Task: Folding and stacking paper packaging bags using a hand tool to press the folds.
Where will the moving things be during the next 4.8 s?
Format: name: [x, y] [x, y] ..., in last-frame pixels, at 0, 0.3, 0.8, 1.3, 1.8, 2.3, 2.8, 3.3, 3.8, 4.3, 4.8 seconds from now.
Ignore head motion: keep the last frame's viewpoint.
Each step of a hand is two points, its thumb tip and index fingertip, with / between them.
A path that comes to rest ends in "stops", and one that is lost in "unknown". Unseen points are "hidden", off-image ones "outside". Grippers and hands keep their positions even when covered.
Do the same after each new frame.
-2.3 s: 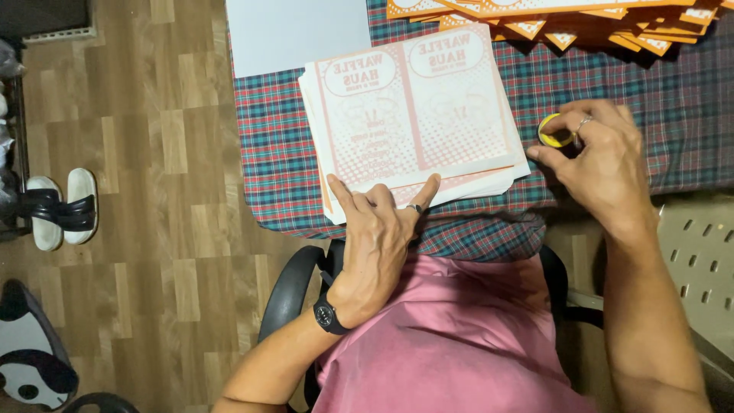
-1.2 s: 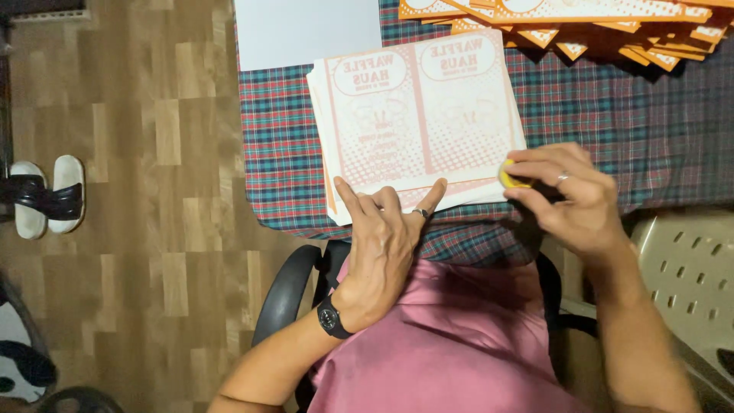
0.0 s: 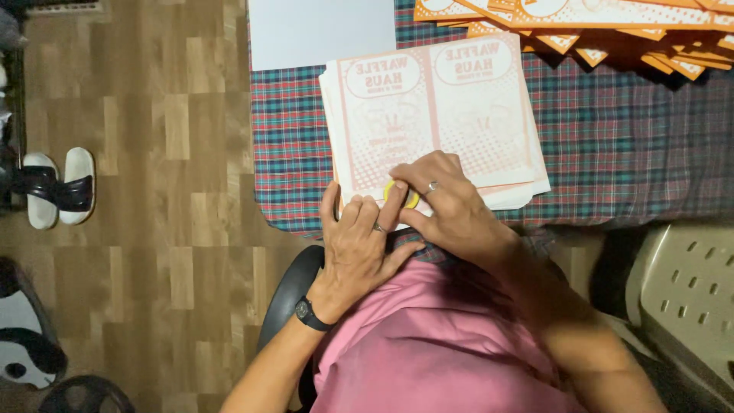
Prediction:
small round yellow pressing tool: [400, 194] [402, 192] [364, 192] [336, 186] [308, 180] [303, 185] stops
orange and white Waffle Haus paper bag sheet: [434, 115] [434, 115] [434, 115] [434, 115] [434, 115] [436, 118] [408, 134] [395, 116] [407, 114] [419, 111] [417, 109]
left hand: [425, 243]/[405, 186] [427, 227]/[409, 185] [382, 196]/[367, 183] [396, 196]/[393, 185] [328, 189]/[328, 184] [368, 203]/[366, 209] [376, 230]/[376, 214] [422, 212]/[426, 201] [459, 218]/[451, 219] [480, 198]/[470, 196] [483, 189]/[470, 186]
right hand: [389, 211]/[390, 172] [442, 212]/[449, 188] [446, 201]/[450, 193] [447, 201]/[450, 194] [446, 202]/[448, 193] [445, 199]/[450, 191] [432, 203]/[429, 206] [486, 160]/[488, 147] [491, 198]/[490, 196] [494, 195]/[495, 195] [498, 190]/[500, 186]

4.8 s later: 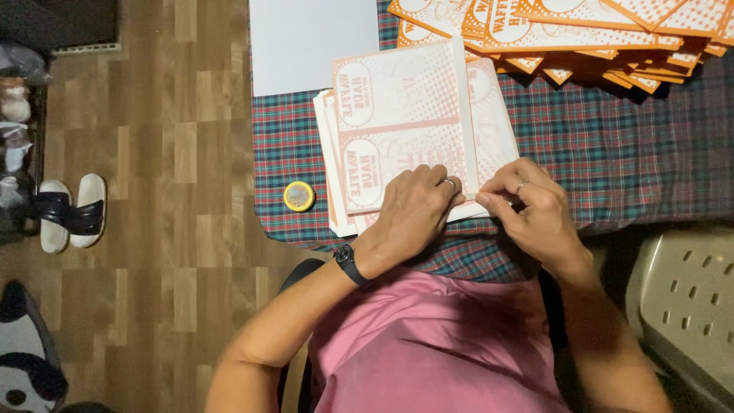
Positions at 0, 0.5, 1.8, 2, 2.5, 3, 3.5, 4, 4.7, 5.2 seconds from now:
left hand: [465, 196]/[453, 194] [459, 194]/[445, 191] [458, 193]/[448, 189] [457, 193]/[448, 190] [416, 205]/[400, 199] [415, 201]/[396, 204] [371, 204]/[349, 209] [370, 201]/[346, 212] [374, 212]/[377, 211] [356, 200]/[351, 206]
right hand: [479, 197]/[481, 193] [477, 195]/[483, 196] [495, 192]/[494, 189] [481, 213]/[467, 208] [472, 220]/[452, 204] [457, 221]/[438, 203] [450, 222]/[438, 201] [453, 221]/[439, 202] [458, 221]/[424, 203] [459, 221]/[428, 203]

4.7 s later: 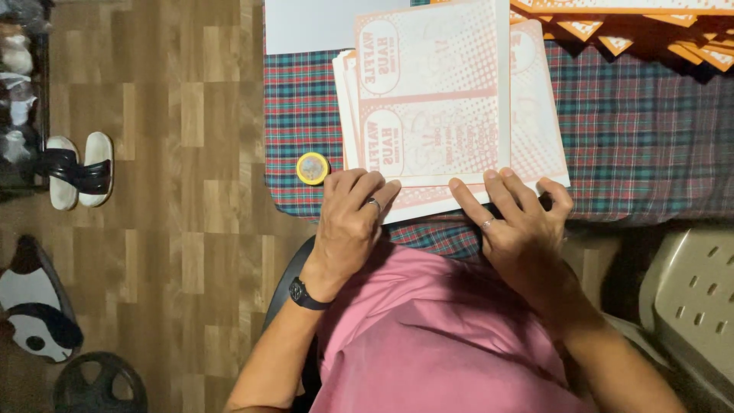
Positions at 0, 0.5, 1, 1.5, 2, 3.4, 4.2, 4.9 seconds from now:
small round yellow pressing tool: [312, 168] [312, 168] [312, 166] hidden hidden [407, 170] [552, 180] [622, 158]
orange and white Waffle Haus paper bag sheet: [434, 96] [432, 97] [432, 95] [432, 95] [432, 95] [432, 95] [433, 95] [399, 111]
left hand: [393, 190]/[397, 190] [375, 176]/[369, 183] [329, 168]/[312, 147] [367, 192]/[365, 174] [377, 187]/[374, 169] [427, 183]/[424, 163] [456, 214]/[429, 178] [471, 216]/[445, 185]
right hand: [484, 205]/[448, 184] [483, 205]/[452, 184] [485, 204]/[451, 186] [485, 201]/[451, 186] [479, 202]/[456, 185] [501, 202]/[487, 170] [538, 183]/[560, 185] [608, 161]/[619, 150]

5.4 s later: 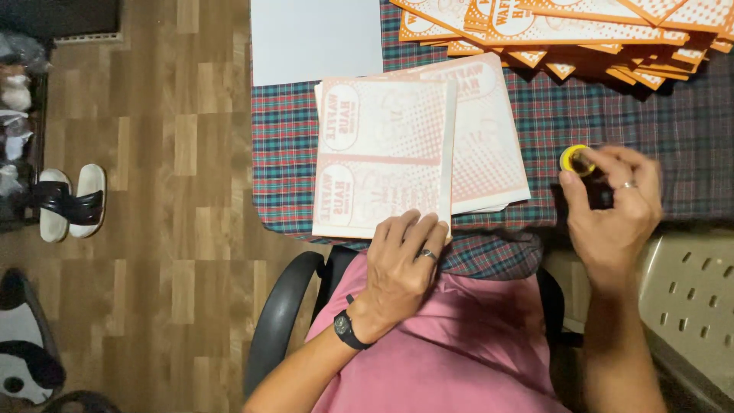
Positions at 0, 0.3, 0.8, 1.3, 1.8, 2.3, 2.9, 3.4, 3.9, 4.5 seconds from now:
orange and white Waffle Haus paper bag sheet: [384, 159] [428, 211] [409, 249] [410, 254] [417, 252] [419, 250] [421, 250] [422, 251] [422, 256] [448, 101]
left hand: [445, 232]/[443, 223] [484, 299]/[477, 302] [470, 240]/[471, 223] [462, 227]/[457, 221] [421, 209]/[416, 206] [423, 224]/[419, 217] [424, 223]/[420, 217] [424, 224]/[425, 219] [422, 226]/[422, 224] [406, 183]/[414, 180]
right hand: [571, 168]/[588, 151] [511, 197]/[501, 224] [473, 238]/[467, 231] [464, 243]/[454, 237] [475, 252]/[477, 255] [484, 257]/[485, 255] [484, 255]/[484, 252] [484, 255]/[484, 251] [477, 256]/[494, 238] [530, 183]/[519, 180]

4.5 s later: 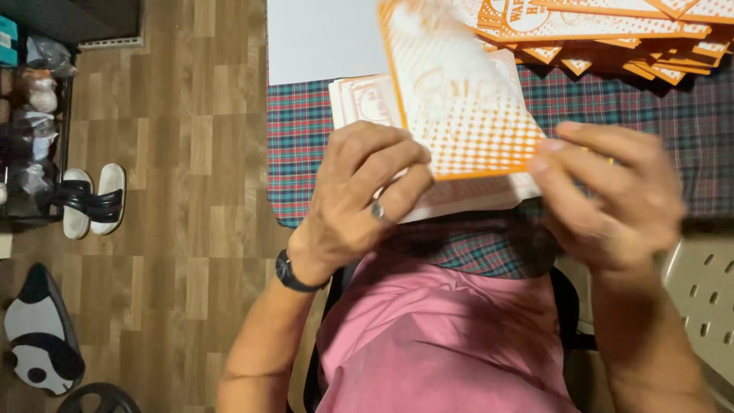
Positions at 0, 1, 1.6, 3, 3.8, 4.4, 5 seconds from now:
small round yellow pressing tool: [594, 156] [594, 156] [594, 156] [573, 153] [462, 185] [471, 143] [446, 177]
orange and white Waffle Haus paper bag sheet: [461, 94] [428, 132] [429, 131] [432, 131] [428, 133] [435, 138] [435, 138]
left hand: [419, 173]/[426, 171] [412, 209]/[411, 201] [384, 209]/[410, 197] [417, 198]/[413, 192] [422, 197]/[414, 198] [418, 201]/[437, 198] [415, 198]/[419, 162]
right hand: [543, 174]/[533, 172] [483, 193]/[462, 191] [484, 193]/[463, 191] [556, 157]/[574, 149] [449, 198]/[454, 184] [455, 156]/[461, 141] [437, 185]/[439, 172]

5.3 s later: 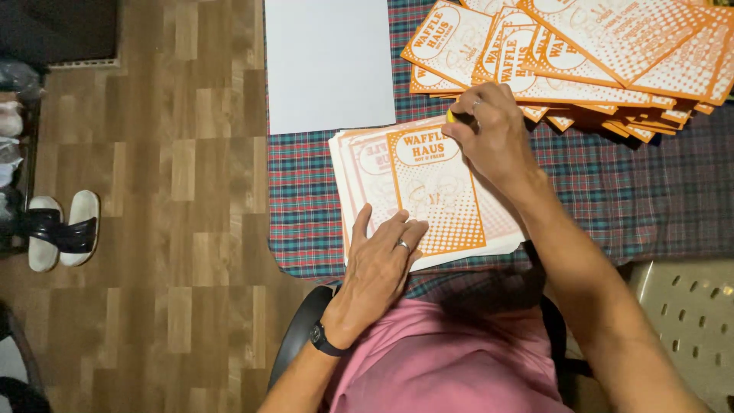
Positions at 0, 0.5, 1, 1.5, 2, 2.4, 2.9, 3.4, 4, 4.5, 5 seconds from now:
small round yellow pressing tool: [459, 117] [491, 227] [528, 228] [579, 214] [579, 214] [579, 214] hidden hidden hidden hidden hidden
orange and white Waffle Haus paper bag sheet: [436, 190] [436, 190] [436, 190] [456, 200] [557, 164] [638, 43] [639, 58] stops
left hand: [424, 253]/[427, 224] [425, 252]/[421, 209] [416, 248]/[425, 228] [442, 277]/[446, 250] [453, 289]/[433, 249] [426, 258]/[424, 242] [411, 247]/[407, 247] [409, 239]/[405, 235] [410, 240]/[406, 242] [409, 249]/[404, 243] [409, 250]/[401, 240]
right hand: [442, 128]/[456, 110] [479, 243]/[480, 227] [516, 236]/[522, 225] [482, 268]/[481, 247] [656, 175]/[660, 184] [720, 74]/outside [514, 221]/[504, 206] [533, 230]/[525, 203] [509, 235]/[512, 229] [505, 233]/[512, 228] [502, 232]/[511, 226]

